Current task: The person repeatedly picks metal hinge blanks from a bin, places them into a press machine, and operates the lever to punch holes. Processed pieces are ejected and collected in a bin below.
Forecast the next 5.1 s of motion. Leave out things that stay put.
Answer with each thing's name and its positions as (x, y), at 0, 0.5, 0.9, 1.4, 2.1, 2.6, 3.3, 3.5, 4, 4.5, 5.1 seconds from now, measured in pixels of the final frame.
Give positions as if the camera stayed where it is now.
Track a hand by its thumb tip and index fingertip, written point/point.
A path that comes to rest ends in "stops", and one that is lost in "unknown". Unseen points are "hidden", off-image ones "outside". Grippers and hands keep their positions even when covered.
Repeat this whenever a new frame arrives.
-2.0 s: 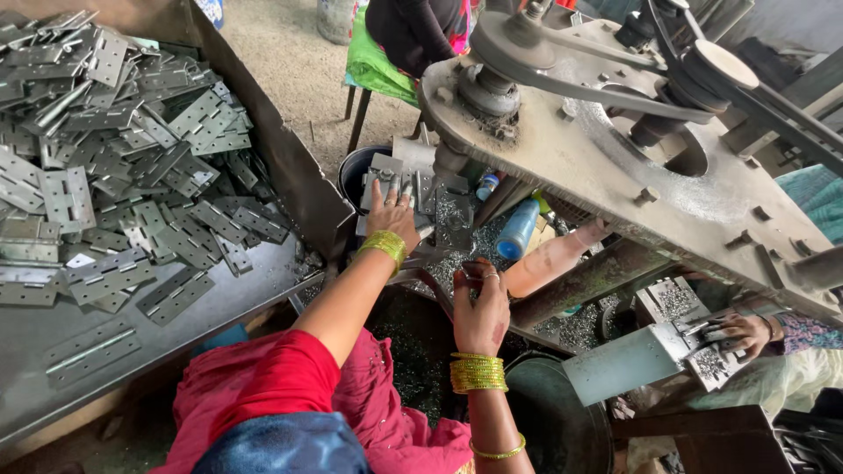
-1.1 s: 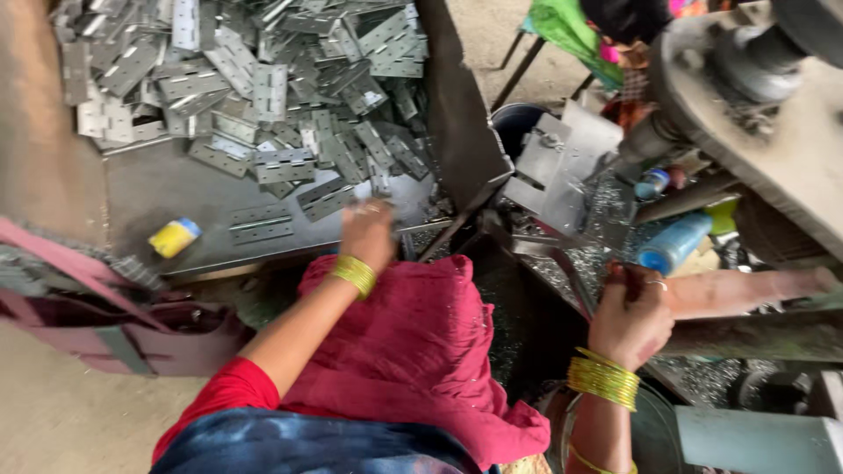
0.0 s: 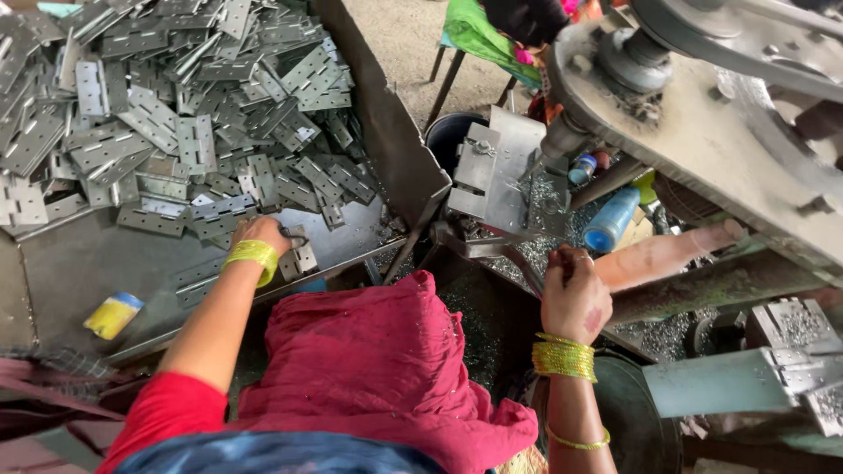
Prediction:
bent metal press lever: (524, 266) (528, 262) (519, 260) (503, 309) (508, 290) (504, 293) (515, 273) (514, 273) (511, 277) (505, 266) (495, 301)
perforated steel hinge: (296, 253) (505, 209) (498, 184) (496, 189) (494, 169) (496, 160) (502, 232) (534, 172) (492, 204) (483, 196) (480, 188)
left hand: (298, 239)/(279, 229) (501, 226)/(510, 211) (511, 213)/(500, 204) (508, 216)/(496, 202) (503, 197)/(500, 182) (501, 188)/(501, 172) (477, 254)/(486, 239) (535, 197)/(539, 185) (502, 219)/(507, 198) (494, 219)/(484, 208) (486, 217)/(480, 214)
right hand: (556, 253)/(564, 252) (556, 254)/(564, 257) (536, 264)/(548, 264) (500, 336)/(514, 331) (508, 312)/(522, 316) (505, 318)/(515, 318) (539, 263)/(552, 262) (534, 261)/(545, 262) (536, 260)/(544, 263) (531, 262)/(538, 265) (493, 325)/(509, 321)

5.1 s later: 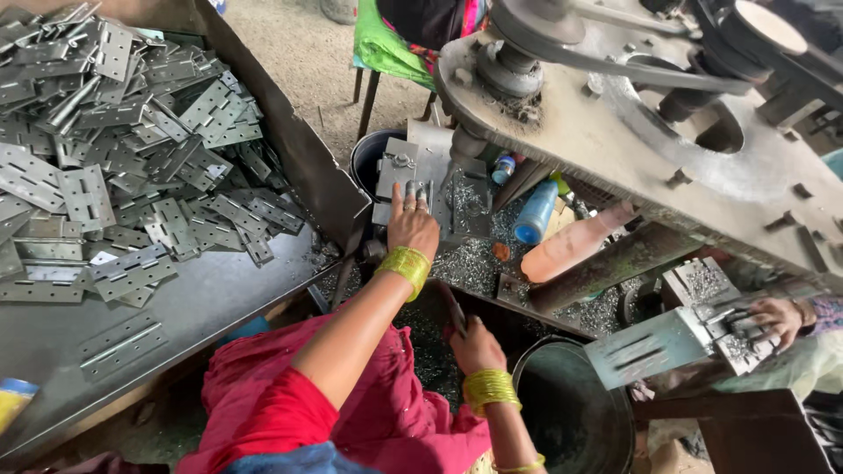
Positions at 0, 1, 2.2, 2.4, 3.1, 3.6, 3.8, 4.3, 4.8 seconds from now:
bent metal press lever: (450, 304) (450, 308) (453, 290) (446, 317) (438, 259) (440, 253) (440, 253) (434, 263) (446, 275)
perforated steel hinge: (416, 198) (417, 185) (421, 172) (424, 167) (423, 156) stops
perforated steel hinge: (132, 273) (132, 273) (132, 273) (132, 273) (132, 273) (144, 265) (184, 285) (371, 262) (424, 215)
perforated steel hinge: (121, 345) (121, 345) (121, 345) (121, 345) (127, 330) (229, 288) stops
perforated steel hinge: hidden hidden hidden hidden hidden hidden (128, 310) (165, 323) (165, 323)
left hand: (428, 225)/(421, 223) (428, 217)/(421, 208) (429, 201)/(423, 190) (429, 202)/(421, 194) (130, 346)/(105, 336) (134, 265)/(126, 251) (181, 292)/(178, 297) (362, 247)/(357, 228) (433, 251)/(417, 243)
right hand: (453, 328)/(467, 321) (449, 328)/(464, 321) (451, 312)/(470, 314) (443, 337)/(457, 334) (466, 271)/(481, 265) (463, 254)/(476, 254) (458, 251)/(472, 254) (451, 271)/(466, 275) (439, 303)/(464, 293)

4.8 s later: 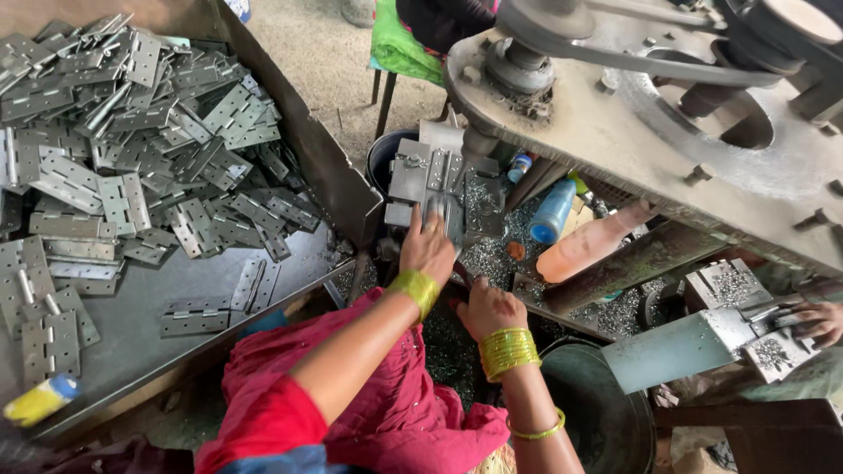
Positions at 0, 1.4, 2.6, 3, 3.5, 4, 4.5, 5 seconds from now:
bent metal press lever: (462, 274) (460, 321) (465, 299) (466, 273) (465, 271) (464, 284) (468, 296) (469, 296)
perforated steel hinge: (441, 215) (436, 192) (439, 167) (448, 227) (444, 211) (431, 192) (431, 185) (435, 174)
left hand: (450, 250)/(434, 242) (445, 214)/(436, 199) (441, 194)/(438, 181) (442, 225)/(449, 219) (464, 236)/(445, 222) (447, 214)/(433, 194) (441, 214)/(434, 208) (446, 204)/(437, 193)
right hand: (455, 302)/(481, 293) (452, 339)/(468, 340) (467, 313)/(492, 304) (488, 260)/(499, 256) (491, 260)/(498, 260) (470, 302)/(486, 291) (464, 317)/(482, 314) (467, 316)/(485, 312)

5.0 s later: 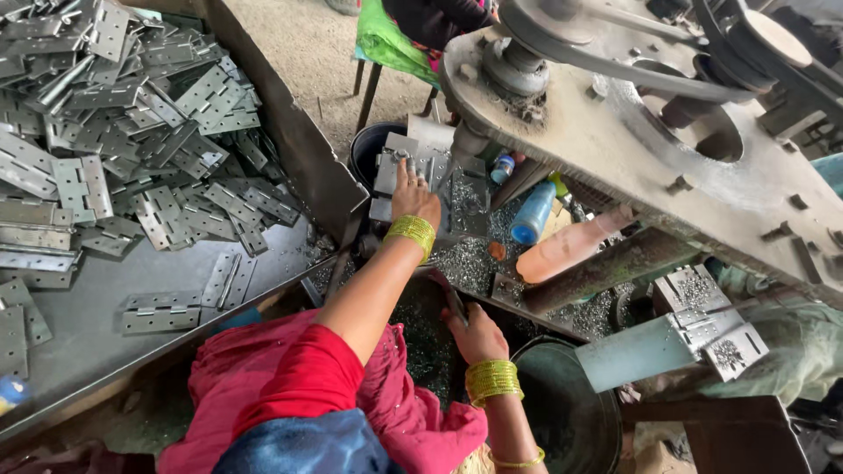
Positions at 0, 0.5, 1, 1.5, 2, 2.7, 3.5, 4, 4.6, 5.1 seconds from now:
bent metal press lever: (450, 296) (452, 297) (450, 298) (444, 312) (439, 255) (438, 252) (443, 269) (446, 282) (442, 312) (440, 323)
perforated steel hinge: (421, 172) (425, 166) (425, 167) (419, 165) (430, 151) stops
perforated steel hinge: (228, 280) (228, 280) (228, 280) (228, 280) (229, 270) (243, 285) (451, 213) (422, 206) (417, 193) (418, 197)
left hand: (431, 203)/(422, 191) (429, 199)/(424, 193) (432, 197)/(423, 186) (425, 206)/(423, 191) (225, 272)/(212, 250) (237, 287)/(240, 277) (434, 221)/(435, 211) (436, 239)/(424, 224) (429, 218)/(413, 204) (428, 224)/(416, 214)
right hand: (449, 316)/(467, 312) (447, 315)/(464, 316) (448, 317)/(467, 311) (440, 339)/(453, 336) (461, 268)/(477, 256) (453, 258)/(469, 256) (446, 284)/(460, 287) (441, 308)/(463, 297) (440, 335)/(454, 328) (433, 343)/(449, 341)

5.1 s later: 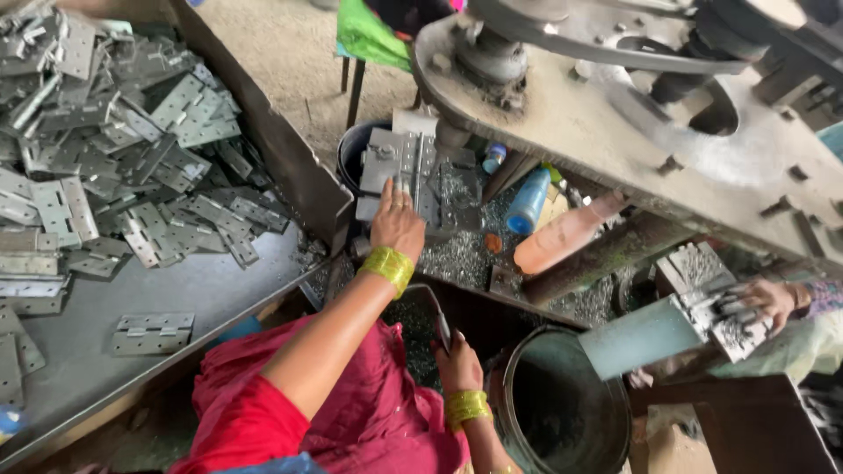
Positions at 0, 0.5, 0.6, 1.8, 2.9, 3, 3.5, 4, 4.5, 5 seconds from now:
bent metal press lever: (440, 320) (440, 317) (439, 314) (441, 273) (436, 262) (437, 267) (441, 309) (441, 314) stops
perforated steel hinge: (407, 195) (407, 183) (405, 184) (413, 202) (411, 205) (409, 196) (406, 192) (408, 181) (404, 171) (417, 159)
left hand: (420, 221)/(407, 211) (420, 204)/(411, 182) (419, 211)/(411, 196) (420, 234)/(405, 213) (418, 235)/(413, 225) (419, 215)/(408, 206) (420, 214)/(405, 207) (409, 206)/(407, 190) (413, 205)/(408, 185) (420, 197)/(410, 185)
right hand: (434, 340)/(451, 337) (432, 340)/(448, 339) (435, 340)/(450, 339) (456, 285)/(476, 269) (453, 260)/(465, 255) (450, 272)/(465, 264) (439, 329)/(455, 324) (439, 336)/(455, 335) stops

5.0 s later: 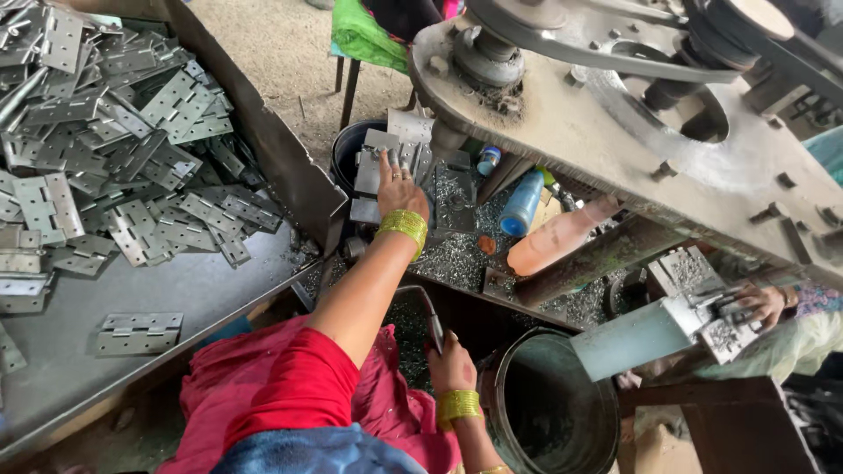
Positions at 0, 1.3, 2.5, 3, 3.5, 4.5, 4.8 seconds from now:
bent metal press lever: (433, 320) (430, 269) (430, 269) (428, 254) (435, 280) (437, 284) (432, 274)
perforated steel hinge: (138, 333) (147, 327) (159, 324) (180, 310) (221, 285) (410, 219) (407, 211)
left hand: (415, 199)/(405, 186) (192, 314)/(125, 305) (144, 310)/(90, 294) (174, 301)/(172, 273) (231, 281)/(231, 275) (417, 257)/(418, 235) (408, 246)/(402, 246)
right hand: (429, 342)/(444, 333) outside outside (446, 273)/(450, 259) (440, 303)/(450, 284) (444, 304)/(451, 285) (435, 305)/(446, 267)

